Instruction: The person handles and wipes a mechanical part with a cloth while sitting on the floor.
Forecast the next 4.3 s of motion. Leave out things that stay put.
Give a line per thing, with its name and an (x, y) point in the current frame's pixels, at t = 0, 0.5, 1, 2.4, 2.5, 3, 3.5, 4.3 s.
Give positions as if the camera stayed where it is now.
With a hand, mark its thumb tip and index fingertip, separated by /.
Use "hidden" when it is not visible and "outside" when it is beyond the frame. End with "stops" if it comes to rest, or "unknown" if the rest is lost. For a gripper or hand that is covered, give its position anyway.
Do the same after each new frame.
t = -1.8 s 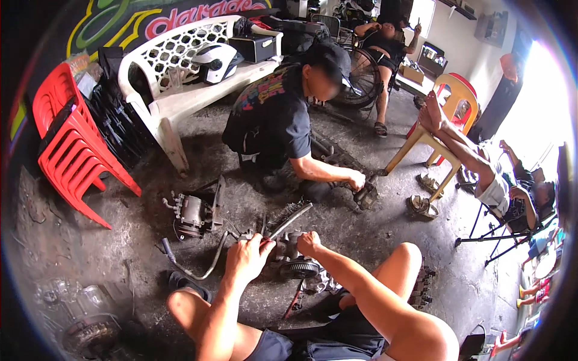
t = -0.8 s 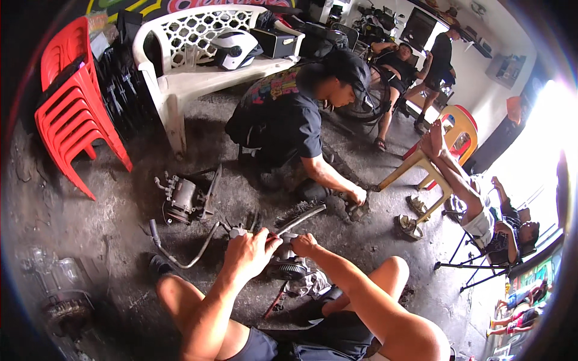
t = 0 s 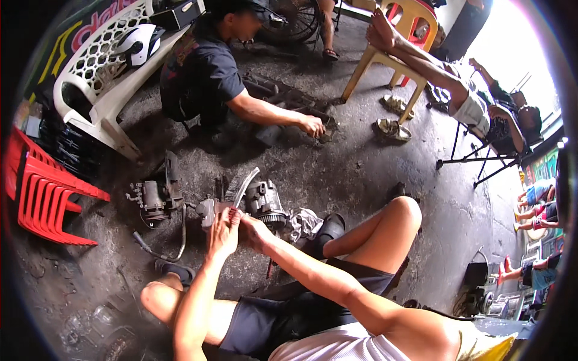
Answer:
wire brush: (244, 188) (306, 181) (278, 201) (276, 198) (275, 198) (280, 197) (276, 198) (276, 199)
left hand: (237, 210)/(231, 207) (250, 224)/(241, 214) (266, 241)/(252, 209) unknown
right hand: (240, 208)/(226, 212) (303, 198)/(302, 198) (286, 217)/(287, 210) (283, 221)/(283, 210) stops

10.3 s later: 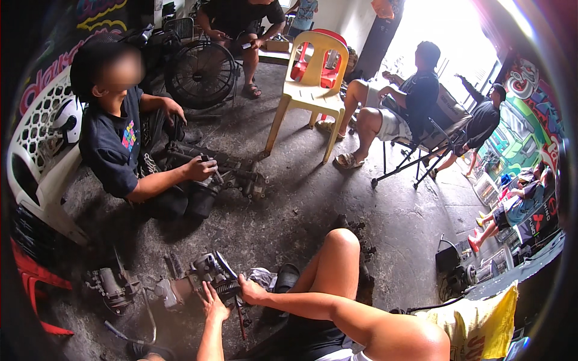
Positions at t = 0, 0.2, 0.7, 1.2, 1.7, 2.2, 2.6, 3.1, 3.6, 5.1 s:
left hand: (232, 307)/(205, 281) (232, 307)/(206, 281) (233, 307)/(207, 281) (231, 307)/(206, 283) (232, 304)/(207, 281) (231, 305)/(205, 280) (233, 304)/(207, 281) (233, 304)/(206, 281) (229, 305)/(205, 280) (236, 286)/(213, 270)
right hand: (241, 287)/(242, 277) (241, 288)/(242, 275) (242, 288)/(243, 275) (242, 288)/(243, 278) (240, 287)/(242, 278) (240, 287)/(240, 278) (239, 288)/(241, 277) (239, 287)/(240, 277) (240, 286)/(241, 276) (253, 277)/(243, 267)

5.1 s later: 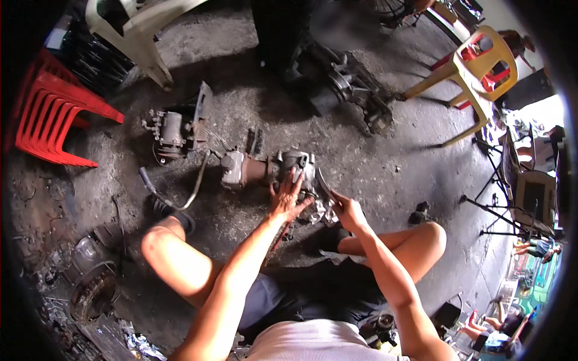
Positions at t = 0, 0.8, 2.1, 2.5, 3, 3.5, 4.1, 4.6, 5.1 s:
wire brush: (324, 185) (318, 166) (327, 152) (320, 161) (317, 169) (320, 179) (319, 175) (317, 174) (313, 181)
left hand: (312, 199)/(300, 170) (315, 200)/(304, 168) (319, 190)/(311, 165) (306, 190)/(299, 165) (297, 183)/(291, 162) (289, 185)/(273, 164) (291, 186)/(276, 165) (279, 184)/(261, 168) (276, 188)/(262, 170)
right hand: (335, 203)/(333, 188) (325, 194)/(324, 177) (331, 177)/(331, 158) (324, 178)/(324, 165) (319, 188)/(321, 173) (325, 193)/(323, 182) (318, 197)/(319, 188) (306, 200)/(313, 181) (303, 201)/(309, 182)

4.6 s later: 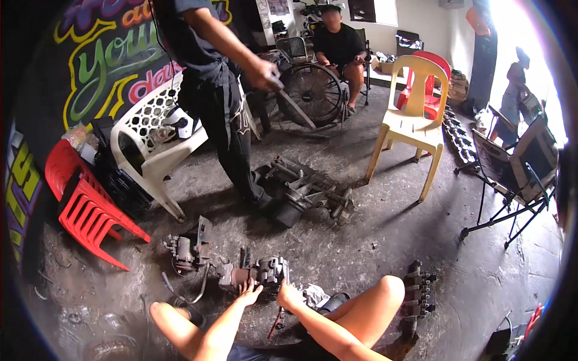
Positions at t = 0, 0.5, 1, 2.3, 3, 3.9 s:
wire brush: (286, 272) (284, 278) (283, 280) (294, 285) (291, 284) (290, 282)
left hand: (262, 285)/(250, 276) (259, 288)/(249, 277) (274, 289)/(263, 271) (281, 296)/(266, 276) (281, 295)/(266, 274) (278, 289)/(266, 274)
right hand: (280, 292)/(286, 278) (278, 293)/(282, 279) (277, 300)/(288, 284) (282, 299)/(300, 286) (279, 301)/(299, 286) (280, 306)/(296, 287)

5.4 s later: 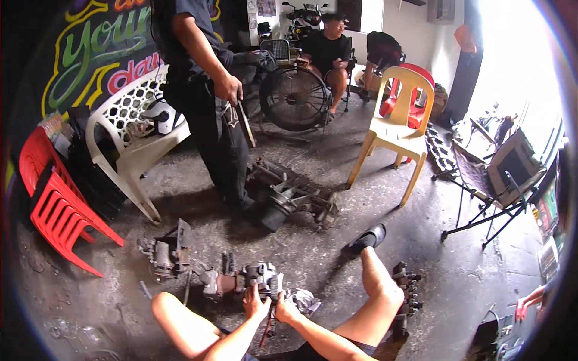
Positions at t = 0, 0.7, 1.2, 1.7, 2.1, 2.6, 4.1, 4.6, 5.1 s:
wire brush: (278, 285) (335, 138) (316, 169) (324, 194) (287, 214) (291, 222) (290, 245) (297, 241) (312, 209)
left hand: (269, 297)/(254, 281) (272, 281)/(264, 277) (265, 287)/(260, 280) (262, 288)/(257, 282) (259, 285)/(256, 281) (258, 288)/(256, 279) (262, 286)/(264, 276) (264, 284)/(265, 277) (265, 283)/(263, 278)
right hand: (278, 307)/(285, 289) (331, 170)/(340, 146) (320, 186)/(319, 178) (330, 225)/(332, 206) (303, 229)/(298, 217) (309, 241)/(305, 236) (304, 247)/(295, 242) (312, 240)/(298, 231) (319, 218)/(317, 208)

